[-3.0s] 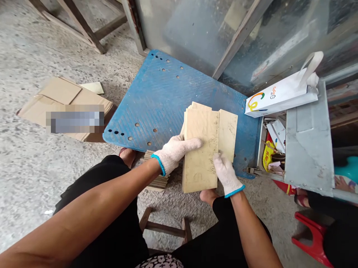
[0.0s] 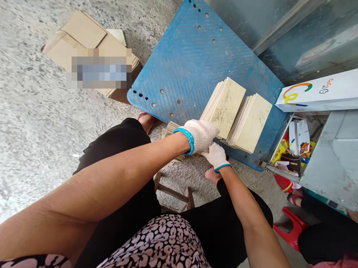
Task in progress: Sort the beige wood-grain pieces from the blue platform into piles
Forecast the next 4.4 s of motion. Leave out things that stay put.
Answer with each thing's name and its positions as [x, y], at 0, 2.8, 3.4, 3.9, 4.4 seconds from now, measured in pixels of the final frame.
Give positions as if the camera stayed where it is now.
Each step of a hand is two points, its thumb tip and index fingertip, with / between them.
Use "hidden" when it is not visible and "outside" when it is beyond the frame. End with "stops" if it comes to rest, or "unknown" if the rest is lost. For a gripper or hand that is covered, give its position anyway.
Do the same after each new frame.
stack of beige wood-grain pieces: [226, 108] [230, 107] [250, 104] [228, 120] [228, 154]
left hand: [210, 143]/[212, 136] [217, 118]/[210, 119] [238, 115]/[228, 117] [239, 116]/[231, 108] [224, 162]/[219, 147]

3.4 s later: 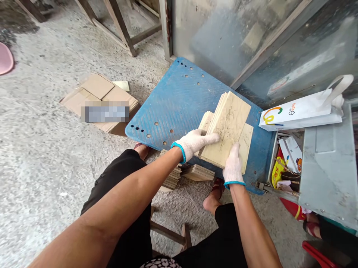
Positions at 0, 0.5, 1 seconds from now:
stack of beige wood-grain pieces: [228, 130] [212, 145] [214, 177]
left hand: [219, 140]/[214, 141] [219, 140]/[214, 134] [212, 185]/[209, 171]

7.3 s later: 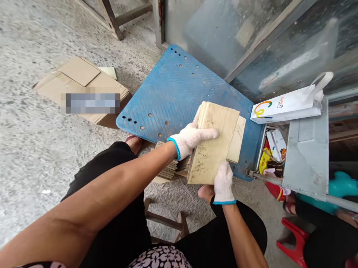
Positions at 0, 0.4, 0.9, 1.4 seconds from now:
stack of beige wood-grain pieces: [213, 144] [213, 164] [216, 202] [191, 194]
left hand: [220, 135]/[216, 128] [218, 171]/[215, 162] [202, 216]/[212, 203] unknown
right hand: [223, 162]/[215, 162] [234, 171]/[248, 151] [216, 214]/[219, 200] [193, 204]/[199, 198]

